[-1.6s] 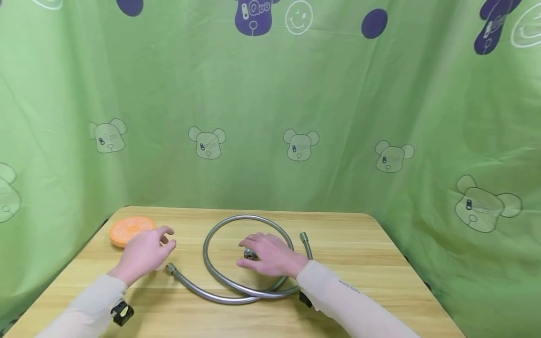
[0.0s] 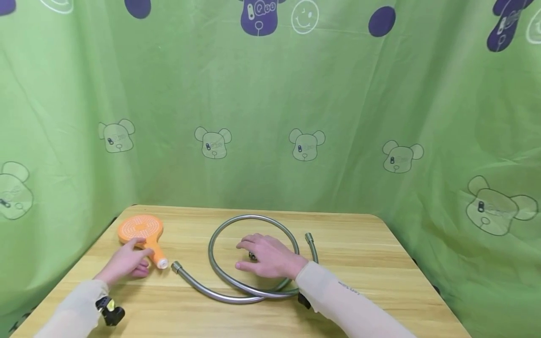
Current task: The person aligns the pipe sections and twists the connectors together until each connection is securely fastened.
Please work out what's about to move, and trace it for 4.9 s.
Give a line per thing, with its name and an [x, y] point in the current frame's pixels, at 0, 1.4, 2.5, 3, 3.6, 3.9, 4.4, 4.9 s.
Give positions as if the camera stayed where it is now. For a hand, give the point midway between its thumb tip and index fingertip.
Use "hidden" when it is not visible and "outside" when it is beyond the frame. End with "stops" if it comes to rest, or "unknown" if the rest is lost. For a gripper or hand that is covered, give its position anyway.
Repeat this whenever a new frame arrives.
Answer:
right hand: [250, 254] [225, 265] [200, 275] [195, 277] stops

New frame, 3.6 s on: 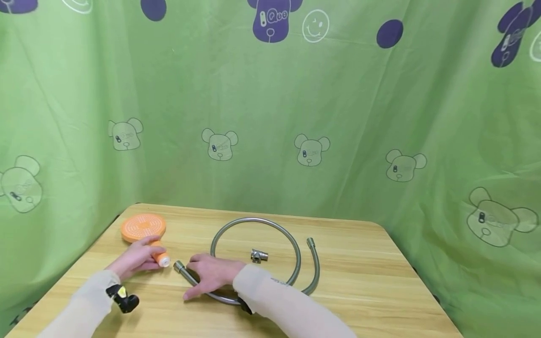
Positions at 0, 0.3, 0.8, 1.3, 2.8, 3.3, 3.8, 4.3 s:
orange shower head: [145, 233] [146, 232] [146, 232] [147, 232] [139, 227] [136, 221] [136, 220] [135, 215]
left hand: [176, 242] [177, 243] [177, 243] [177, 243] [172, 239] [172, 235] [172, 234] [173, 228]
right hand: [200, 279] [200, 280] [200, 281] [200, 280] [202, 274] [201, 274] [200, 271] [200, 267]

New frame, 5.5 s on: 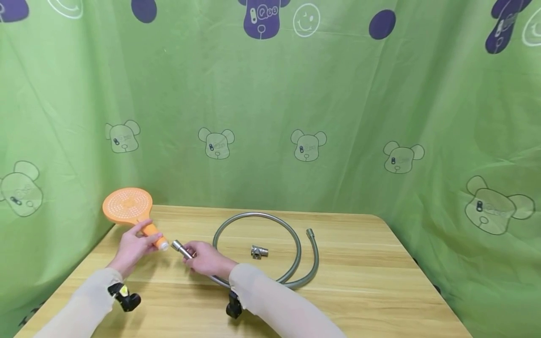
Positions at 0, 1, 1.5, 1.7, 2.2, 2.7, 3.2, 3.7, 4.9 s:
orange shower head: [133, 213] [132, 209] [131, 208] [131, 209] [130, 207] [123, 207] [117, 205] stops
right hand: [198, 256] [194, 247] [191, 248] stops

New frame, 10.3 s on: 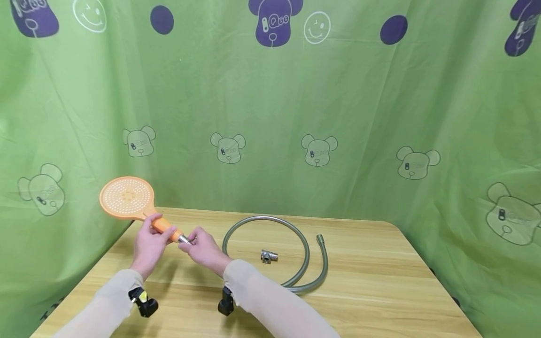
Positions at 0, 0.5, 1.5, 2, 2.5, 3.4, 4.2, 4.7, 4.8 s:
orange shower head: [134, 205] [135, 205] [134, 206] [134, 206] [134, 204] [137, 206] [141, 211] [141, 216] [142, 217]
right hand: [198, 244] [198, 242] [197, 243] [198, 243] [198, 243] [199, 242] [207, 241] [221, 240] [224, 239]

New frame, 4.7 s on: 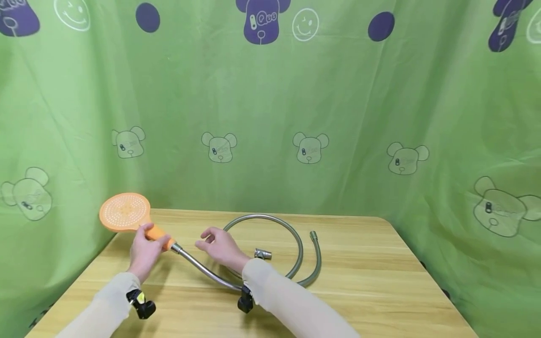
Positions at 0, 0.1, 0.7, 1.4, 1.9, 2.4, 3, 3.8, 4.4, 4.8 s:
orange shower head: [131, 218] [131, 219] [136, 225] [141, 230] [145, 233] stops
left hand: [176, 229] [175, 230] [177, 235] [179, 239] [180, 242] [182, 243] [182, 243] [212, 229] [239, 231] [250, 235]
right hand: [213, 239] [216, 239] [236, 241] [254, 240] [261, 238] [268, 237] [279, 235] [296, 232] [310, 232] [318, 233]

